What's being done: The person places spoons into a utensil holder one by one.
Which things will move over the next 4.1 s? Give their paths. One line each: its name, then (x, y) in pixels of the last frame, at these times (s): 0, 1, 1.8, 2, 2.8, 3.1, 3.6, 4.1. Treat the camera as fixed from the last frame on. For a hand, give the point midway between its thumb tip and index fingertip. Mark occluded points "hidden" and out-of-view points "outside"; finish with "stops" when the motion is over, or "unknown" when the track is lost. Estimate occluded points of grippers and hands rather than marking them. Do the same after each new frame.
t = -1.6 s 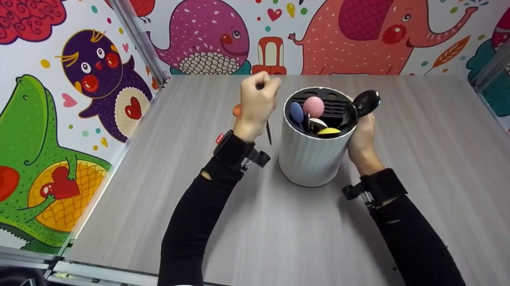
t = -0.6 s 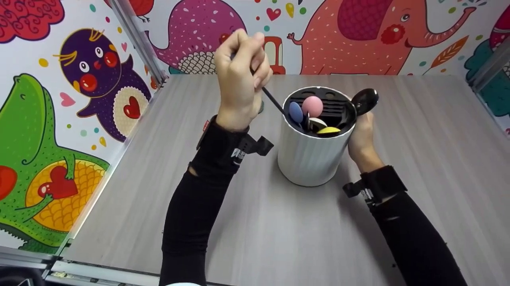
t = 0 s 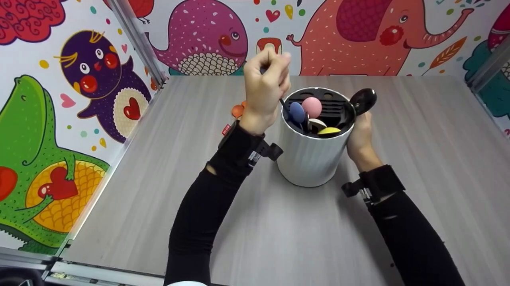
dark navy spoon: (282, 102) hidden (293, 108) (292, 108) stops
teal spoon: (250, 119) (250, 119) (250, 119) (250, 119) (250, 119) (250, 119) (250, 119) (257, 107)
left hand: (281, 70) (307, 97) (305, 109) (305, 109) (276, 93) (263, 89) (251, 88) (253, 105)

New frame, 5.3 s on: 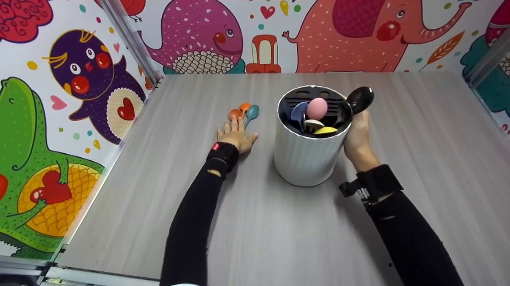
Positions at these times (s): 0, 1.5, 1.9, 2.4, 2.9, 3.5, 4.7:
rust-orange spoon: (233, 115) (233, 115) (233, 115) (233, 115) (231, 169) hidden (242, 147)
teal spoon: (248, 120) (245, 138) stops
bright orange spoon: (244, 112) (241, 124) (237, 140) (238, 135) (237, 123) (235, 138) (235, 138)
left hand: (248, 129) (243, 131) (235, 115) (237, 132) (233, 129) (232, 126) (262, 94)

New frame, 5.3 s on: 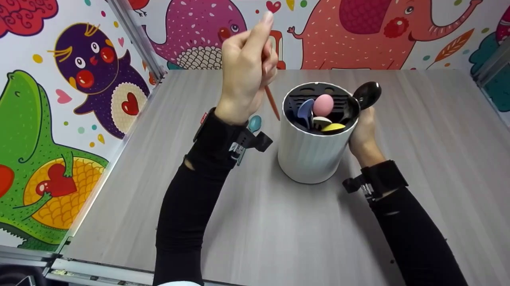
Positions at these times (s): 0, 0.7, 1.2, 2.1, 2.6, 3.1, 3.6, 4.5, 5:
rust-orange spoon: (269, 97) (290, 102) (297, 118) hidden hidden (304, 106) stops
left hand: (266, 47) (285, 56) (302, 84) (307, 90) (308, 103) (297, 94) (272, 83) (268, 108) (266, 120)

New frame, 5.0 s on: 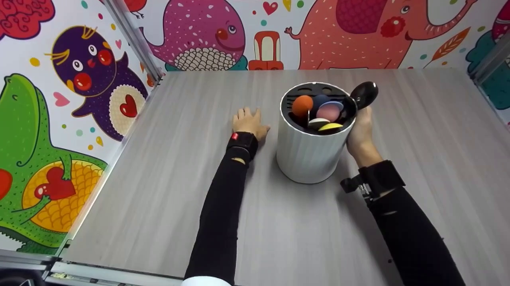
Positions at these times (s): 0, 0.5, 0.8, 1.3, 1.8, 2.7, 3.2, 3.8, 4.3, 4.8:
teal spoon: hidden hidden hidden hidden (265, 113) (260, 96) (261, 130) (269, 96) (289, 111) hidden
left hand: (264, 121) (266, 127) (271, 128) (270, 124) (269, 119) (265, 99) (264, 82) (254, 47) (280, 64) (295, 87)

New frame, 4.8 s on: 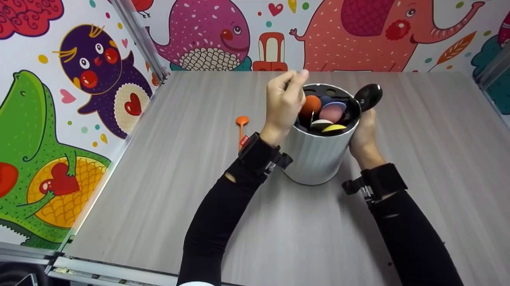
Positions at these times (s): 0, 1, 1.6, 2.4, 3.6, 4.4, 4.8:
bright orange spoon: (241, 137) (241, 137) (241, 137) hidden (243, 118) (230, 136) (223, 147)
left hand: (299, 88) (312, 105) (305, 105) (264, 84) (251, 123) (252, 129) (262, 127)

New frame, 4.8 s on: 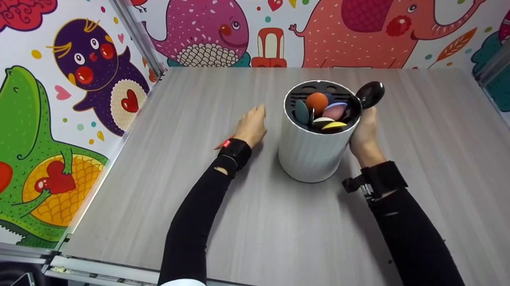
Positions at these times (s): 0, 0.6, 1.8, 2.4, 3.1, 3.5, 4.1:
bright orange spoon: (222, 145) (265, 117) (265, 136) (265, 95) (290, 102) (295, 113) hidden
left hand: (262, 124) (270, 120) (263, 96) (255, 50) (281, 61) (293, 82) (305, 102)

